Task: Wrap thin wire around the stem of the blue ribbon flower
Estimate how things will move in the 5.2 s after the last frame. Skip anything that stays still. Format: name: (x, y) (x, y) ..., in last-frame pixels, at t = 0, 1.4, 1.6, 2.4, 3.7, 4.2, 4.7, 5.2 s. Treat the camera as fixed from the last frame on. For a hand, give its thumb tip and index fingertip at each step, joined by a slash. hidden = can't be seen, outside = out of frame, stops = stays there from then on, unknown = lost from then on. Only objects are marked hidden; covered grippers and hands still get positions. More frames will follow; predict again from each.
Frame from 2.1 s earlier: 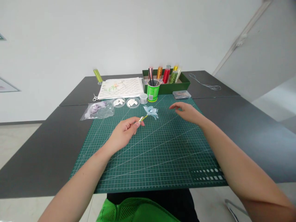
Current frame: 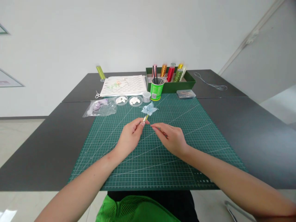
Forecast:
blue ribbon flower with stem: (148, 113) (165, 154) (165, 153) (144, 109) (164, 149) (162, 146) (163, 148) (158, 130)
thin green wire: (149, 124) (155, 142) (154, 142) (147, 123) (156, 139) (155, 141) (155, 138) (152, 135)
left hand: (145, 122)/(149, 125) (153, 157)/(156, 168) (152, 155)/(155, 166) (139, 119)/(140, 125) (153, 150)/(153, 155) (153, 148)/(152, 152) (154, 149)/(152, 155) (150, 135)/(148, 139)
right hand: (155, 128)/(150, 129) (154, 131)/(153, 134) (154, 131)/(153, 134) (154, 128)/(153, 133) (155, 129)/(155, 132) (155, 136)/(155, 139) (154, 128)/(153, 130) (152, 131)/(156, 137)

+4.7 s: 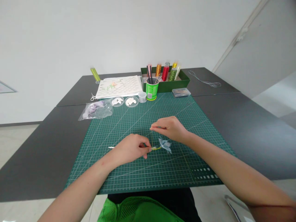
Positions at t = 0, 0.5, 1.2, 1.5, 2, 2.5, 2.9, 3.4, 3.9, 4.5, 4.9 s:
blue ribbon flower with stem: (160, 147) (154, 130) (143, 117) (156, 143) (161, 152) (165, 147) (167, 152) (170, 154) (141, 110) (151, 128) (161, 146)
thin green wire: (152, 138) (149, 135) (144, 130) (150, 138) (151, 141) (153, 134) (157, 135) (158, 137) (145, 123) (148, 133) (151, 140)
left hand: (152, 149)/(150, 155) (146, 135)/(145, 139) (137, 124)/(137, 126) (146, 144)/(145, 147) (146, 152)/(148, 156) (149, 143)/(149, 144) (150, 145)/(153, 145) (148, 149)/(154, 152) (138, 120)/(137, 125) (144, 133)/(142, 138) (150, 148)/(149, 153)
right hand: (151, 128)/(150, 130) (149, 131)/(153, 136) (151, 137)/(151, 138) (153, 134)/(155, 137) (151, 132)/(152, 135) (152, 128)/(153, 130) (156, 126)/(157, 128) (155, 130)/(157, 132) (152, 127)/(150, 130) (153, 135)/(152, 136) (151, 133)/(152, 136)

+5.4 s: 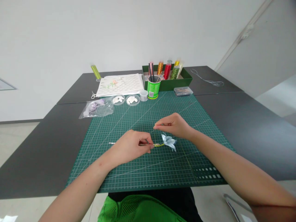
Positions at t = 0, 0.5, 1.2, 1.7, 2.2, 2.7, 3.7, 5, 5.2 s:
blue ribbon flower with stem: (164, 144) (165, 141) (159, 127) (154, 120) (143, 109) (151, 120) (159, 129) (154, 119) (150, 115)
thin green wire: (154, 136) (156, 136) (154, 130) (153, 126) (147, 126) (148, 134) (153, 128) hidden hidden
left hand: (150, 147)/(151, 151) (152, 146)/(153, 150) (148, 133)/(149, 135) (150, 131)/(148, 132) (143, 120)/(141, 122) (145, 129)/(146, 131) (148, 134)/(150, 133) (148, 129)/(149, 128) (148, 127)/(148, 126)
right hand: (154, 128)/(155, 131) (154, 128)/(155, 131) (154, 128)/(164, 132) (153, 126)/(158, 131) (155, 130)/(151, 133) (156, 144)/(150, 145) (156, 127)/(153, 128) (156, 117)/(161, 125) (157, 112)/(159, 115)

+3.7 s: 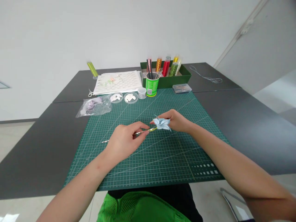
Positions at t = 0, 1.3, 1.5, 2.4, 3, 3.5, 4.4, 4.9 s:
blue ribbon flower with stem: (158, 126) (152, 117) (148, 113) (152, 114) (153, 114) (148, 109) (158, 131) (167, 138)
left hand: (146, 132)/(148, 131) (146, 127)/(147, 126) (146, 125)/(146, 123) (150, 128)/(150, 124) (149, 125)/(152, 128) (145, 121)/(146, 122) (149, 135)/(152, 139) (154, 141)/(155, 142)
right hand: (154, 125)/(152, 126) (154, 115)/(159, 123) (156, 110)/(158, 113) (150, 121)/(149, 120) (150, 122)/(148, 120) (152, 125)/(147, 126) (158, 129)/(152, 128) (157, 120)/(152, 120)

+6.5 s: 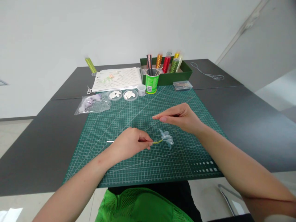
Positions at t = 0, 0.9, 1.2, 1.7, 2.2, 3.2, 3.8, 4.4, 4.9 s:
blue ribbon flower with stem: (162, 139) (157, 121) (147, 109) (146, 107) (144, 106) (161, 138) (162, 144) (162, 141) (161, 144)
thin green wire: (153, 129) (149, 124) (146, 124) (144, 123) (141, 121) (153, 132) (153, 137) (153, 132) (153, 136)
left hand: (149, 143)/(153, 149) (145, 128)/(148, 124) (141, 119)/(142, 117) (140, 118)/(142, 115) (138, 117)/(141, 114) (148, 143)/(152, 147) (152, 147)/(152, 154) (149, 145)/(150, 150) (151, 147)/(150, 154)
right hand: (157, 120)/(152, 118) (152, 126)/(150, 125) (153, 132)/(149, 132) (157, 108)/(157, 108) (146, 129)/(141, 128) (154, 120)/(153, 123) (154, 129)/(152, 130) (151, 122)/(152, 124) (152, 125)/(154, 127)

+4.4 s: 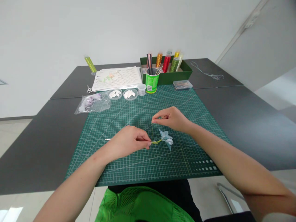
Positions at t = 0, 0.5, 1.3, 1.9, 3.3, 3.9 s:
blue ribbon flower with stem: (162, 140) (161, 143) (164, 139) (153, 112) (162, 139) (157, 122)
thin green wire: (153, 131) (153, 135) (154, 128) (148, 121) (150, 131) (150, 124)
left hand: (149, 144)/(150, 149) (151, 146)/(150, 153) (150, 140)/(151, 144) (142, 121)/(145, 122) (150, 143)/(150, 149) (146, 129)/(148, 126)
right hand: (151, 121)/(152, 123) (153, 124)/(154, 126) (153, 119)/(153, 120) (151, 122)/(154, 126) (150, 120)/(146, 121) (151, 123)/(151, 125)

